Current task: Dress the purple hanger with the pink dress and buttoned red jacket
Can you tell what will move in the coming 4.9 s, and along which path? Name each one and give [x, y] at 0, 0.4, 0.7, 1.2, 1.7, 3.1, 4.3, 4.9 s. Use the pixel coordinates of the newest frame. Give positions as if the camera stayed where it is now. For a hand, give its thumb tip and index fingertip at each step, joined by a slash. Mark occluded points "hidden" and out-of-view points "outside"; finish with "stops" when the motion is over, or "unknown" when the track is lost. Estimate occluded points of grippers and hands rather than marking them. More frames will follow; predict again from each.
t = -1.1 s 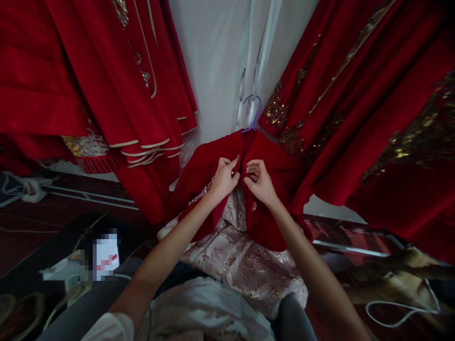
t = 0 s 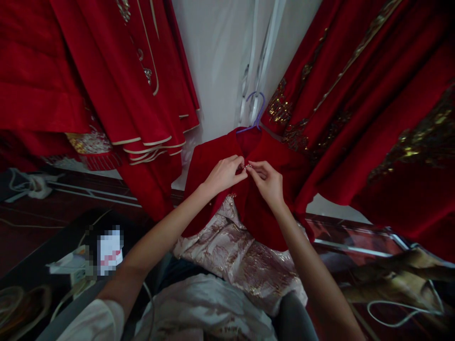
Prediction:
left hand: [246, 171]/[244, 171] [245, 172]/[247, 171] [246, 173]/[247, 174] [247, 174]/[250, 172] [234, 187]/[241, 180] [216, 183]/[211, 178] [214, 178]/[215, 177] [216, 181]/[216, 179]
right hand: [250, 169]/[250, 164] [251, 170]/[252, 161] [251, 170]/[252, 161] [247, 179]/[250, 160] [279, 182]/[282, 173] [227, 188]/[227, 182] [222, 180]/[218, 178] [222, 180]/[219, 178]

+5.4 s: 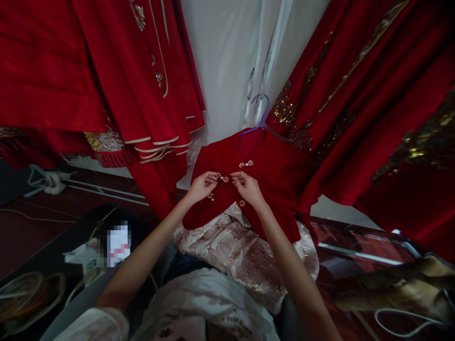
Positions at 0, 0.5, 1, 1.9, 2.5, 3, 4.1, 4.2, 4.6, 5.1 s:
left hand: [216, 184]/[218, 178] [210, 203]/[218, 194] [216, 196]/[220, 192] [221, 211]/[224, 207] [220, 212]/[224, 208] [222, 206]/[223, 205] [221, 208]/[222, 205] [220, 208]/[222, 205] [216, 202]/[219, 194] [224, 209]/[225, 205]
right hand: [235, 180]/[231, 178] [241, 209]/[243, 202] [241, 209]/[246, 202] [228, 205]/[230, 201] [231, 206]/[231, 202] [228, 205]/[229, 201] [227, 204]/[224, 202] [227, 204]/[224, 202] [231, 205]/[229, 202] [243, 204]/[242, 202]

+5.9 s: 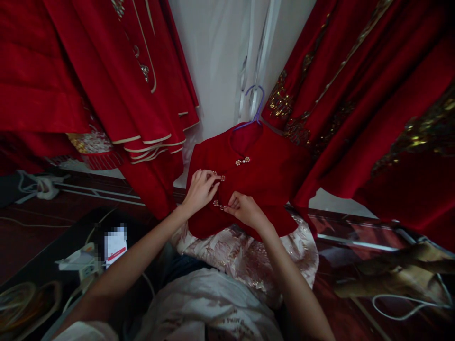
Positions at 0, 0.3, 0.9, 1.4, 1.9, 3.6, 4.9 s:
red jacket with flower clasps: [242, 182] [243, 182] [245, 182] [246, 184] [249, 185] [305, 199] [294, 205]
pink brocade dress: [240, 254] [240, 254] [240, 254] [240, 254] [240, 254] [240, 254] [243, 233]
left hand: [219, 186]/[221, 180] [219, 179]/[220, 177] [221, 177]/[222, 177] [241, 166]/[245, 160] [248, 163]/[248, 162] [201, 185]/[204, 182] [242, 169]/[240, 170]
right hand: [226, 209]/[230, 207] [227, 210]/[232, 207] [228, 207]/[233, 205] [240, 217]/[244, 214] [247, 217]/[246, 215] [304, 149]/[294, 175] [301, 167]/[298, 168]

